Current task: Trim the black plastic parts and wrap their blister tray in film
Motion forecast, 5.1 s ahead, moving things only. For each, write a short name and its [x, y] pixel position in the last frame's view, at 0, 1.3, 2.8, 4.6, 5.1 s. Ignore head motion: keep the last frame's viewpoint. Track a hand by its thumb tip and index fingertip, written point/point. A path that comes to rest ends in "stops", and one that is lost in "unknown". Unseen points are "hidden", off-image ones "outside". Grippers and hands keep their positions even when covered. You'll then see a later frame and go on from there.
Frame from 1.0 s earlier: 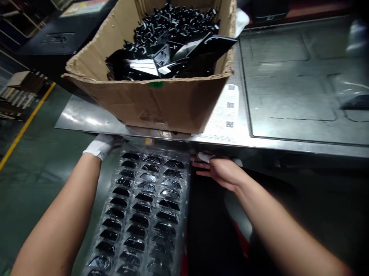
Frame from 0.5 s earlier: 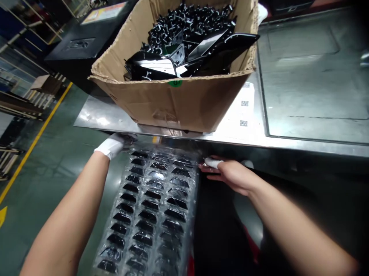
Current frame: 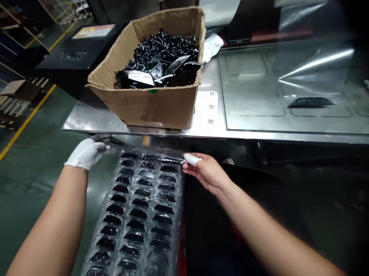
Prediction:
clear plastic film sheet: [148, 153] outside hidden outside [131, 239]
left hand: [109, 139]/[109, 139] outside unknown

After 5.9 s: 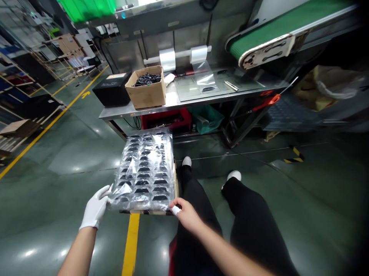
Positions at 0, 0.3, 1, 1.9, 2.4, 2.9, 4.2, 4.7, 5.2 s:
clear plastic film sheet: [144, 171] [144, 171] [141, 152] [114, 75] [113, 126] [143, 170] [119, 74] [113, 97] [140, 170]
left hand: [108, 199]/[109, 187] [110, 197]/[109, 187] [103, 169]/[101, 159] unknown
right hand: [172, 210]/[170, 208] [173, 210]/[171, 207] [171, 163]/[169, 159] [154, 55]/[147, 48] [158, 128]/[156, 121] [170, 201]/[175, 198] [160, 46]/[164, 30] [158, 78]/[161, 67] [167, 203]/[168, 202]

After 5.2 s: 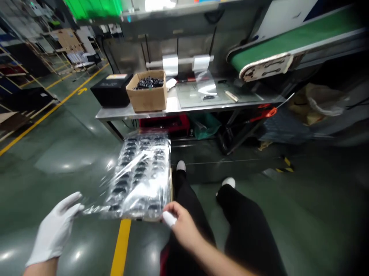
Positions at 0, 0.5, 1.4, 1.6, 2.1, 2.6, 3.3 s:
clear plastic film sheet: [137, 176] [140, 172] [142, 174] [142, 174] [145, 172] stops
right hand: [163, 213]/[164, 212] [171, 218]/[170, 215] [172, 218]/[169, 216] [173, 219]/[169, 216] [175, 216]/[170, 213] [148, 177]/[144, 168] [150, 173]/[147, 163]

